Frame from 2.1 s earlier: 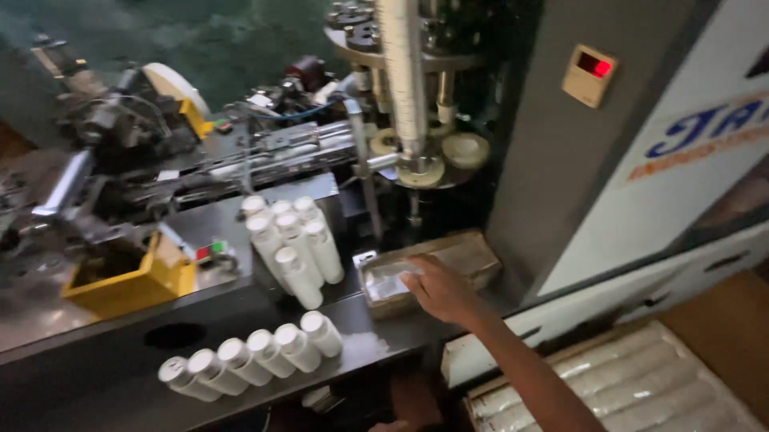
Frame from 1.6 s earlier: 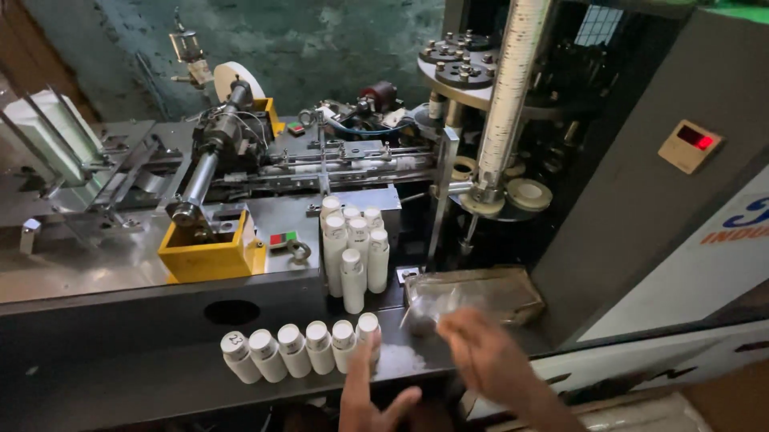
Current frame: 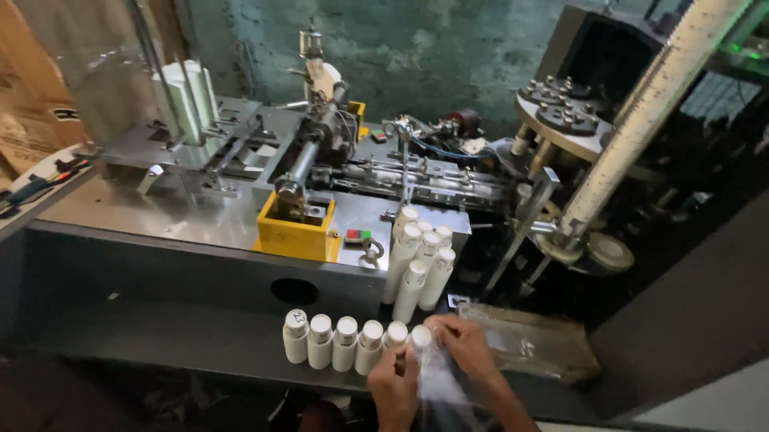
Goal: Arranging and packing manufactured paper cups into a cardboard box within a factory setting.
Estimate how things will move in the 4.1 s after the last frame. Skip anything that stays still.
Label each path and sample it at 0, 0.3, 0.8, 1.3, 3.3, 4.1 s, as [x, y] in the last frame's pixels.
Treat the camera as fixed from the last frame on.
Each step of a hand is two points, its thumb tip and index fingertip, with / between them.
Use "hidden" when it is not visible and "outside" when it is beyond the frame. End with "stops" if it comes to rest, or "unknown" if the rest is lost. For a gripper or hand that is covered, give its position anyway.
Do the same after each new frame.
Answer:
stack of white paper cups: [419, 346] [433, 369] hidden hidden hidden hidden
clear plastic sleeve: [435, 366] [434, 359] [451, 412] hidden hidden hidden
clear plastic sleeve: hidden hidden hidden hidden [413, 388] [401, 356]
left hand: [413, 349]/[410, 349] [411, 382]/[402, 378] unknown
right hand: [434, 332]/[428, 328] [440, 370]/[440, 353] [446, 401]/[444, 395] outside [444, 390]/[440, 409] [416, 333]/[407, 332]

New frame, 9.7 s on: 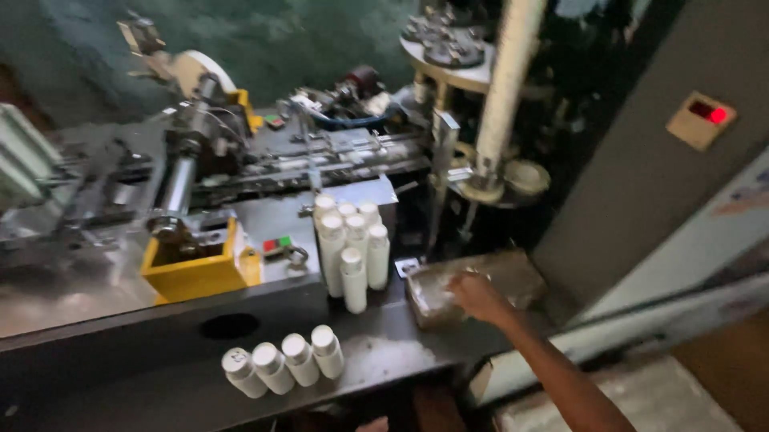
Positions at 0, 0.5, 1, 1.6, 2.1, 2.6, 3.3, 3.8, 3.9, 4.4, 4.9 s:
stack of white paper cups: [327, 352] [327, 352] [327, 352] [327, 352] [346, 371] [415, 420] [500, 417] hidden hidden hidden hidden
clear plastic sleeve: [437, 292] [422, 367] [386, 401] [360, 399] [344, 365] [412, 418] [501, 417] hidden hidden hidden hidden
clear plastic sleeve: hidden hidden hidden hidden hidden hidden hidden [436, 311] [443, 323] [386, 420] [351, 401]
right hand: [453, 282]/[458, 293] [411, 398]/[403, 379] [417, 390]/[407, 378] [378, 367]/[373, 384] [358, 369]/[354, 365] [387, 384]/[386, 388] [507, 417]/[498, 405] [461, 303]/[450, 305] [453, 348]/[439, 339] [403, 424]/[399, 397] unknown

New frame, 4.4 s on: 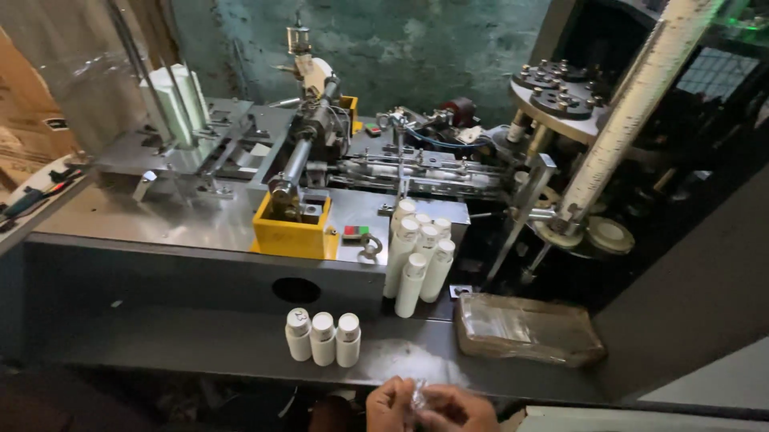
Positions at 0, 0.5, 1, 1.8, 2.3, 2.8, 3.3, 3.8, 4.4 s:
stack of white paper cups: [348, 340] [348, 340] [348, 340] [429, 394] outside outside outside outside outside
clear plastic sleeve: [417, 400] [391, 371] [365, 342] [432, 391] outside outside outside outside outside
left hand: [411, 383]/[405, 403] [401, 396]/[389, 400] [347, 339]/[349, 338] [398, 381]/[398, 381] outside outside outside outside outside

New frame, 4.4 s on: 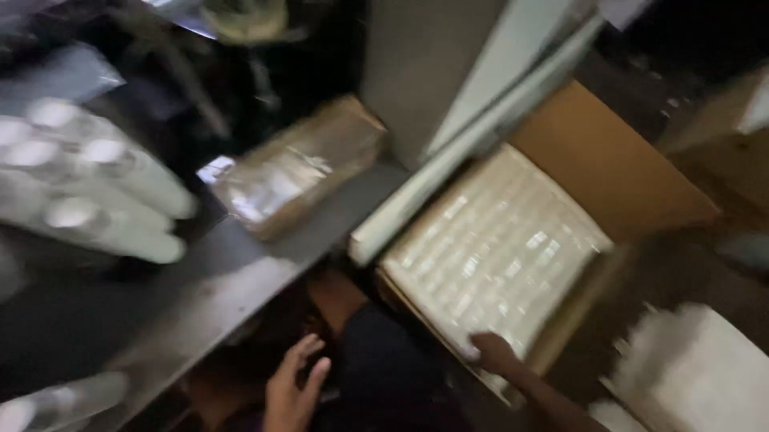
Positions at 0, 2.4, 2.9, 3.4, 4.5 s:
stack of white paper cups: [70, 400] [70, 400] [70, 400] [154, 356] [425, 258]
clear plastic sleeve: hidden hidden [46, 405] [152, 352] [425, 258]
left hand: [322, 359]/[306, 335] [244, 363]/[239, 372] [10, 430]/[17, 423] [137, 389]/[137, 393] [268, 369]/[257, 345]
right hand: [466, 359]/[469, 337] [244, 371]/[250, 363] [29, 366]/[20, 374] [168, 349]/[160, 339] [418, 272]/[430, 246]

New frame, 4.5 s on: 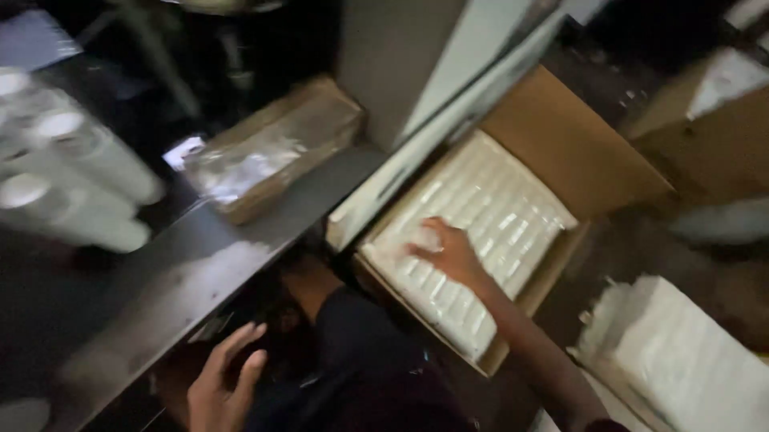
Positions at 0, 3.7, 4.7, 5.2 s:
long stack of white paper cups: hidden outside [139, 404] [98, 414]
stack of white paper cups: hidden hidden [65, 346] [24, 383]
left hand: [265, 350]/[253, 328] outside [159, 404]/[138, 401] [126, 423]/[98, 407]
right hand: [409, 257]/[419, 233] [233, 349]/[209, 321] [101, 361]/[74, 333] [49, 371]/[7, 330]

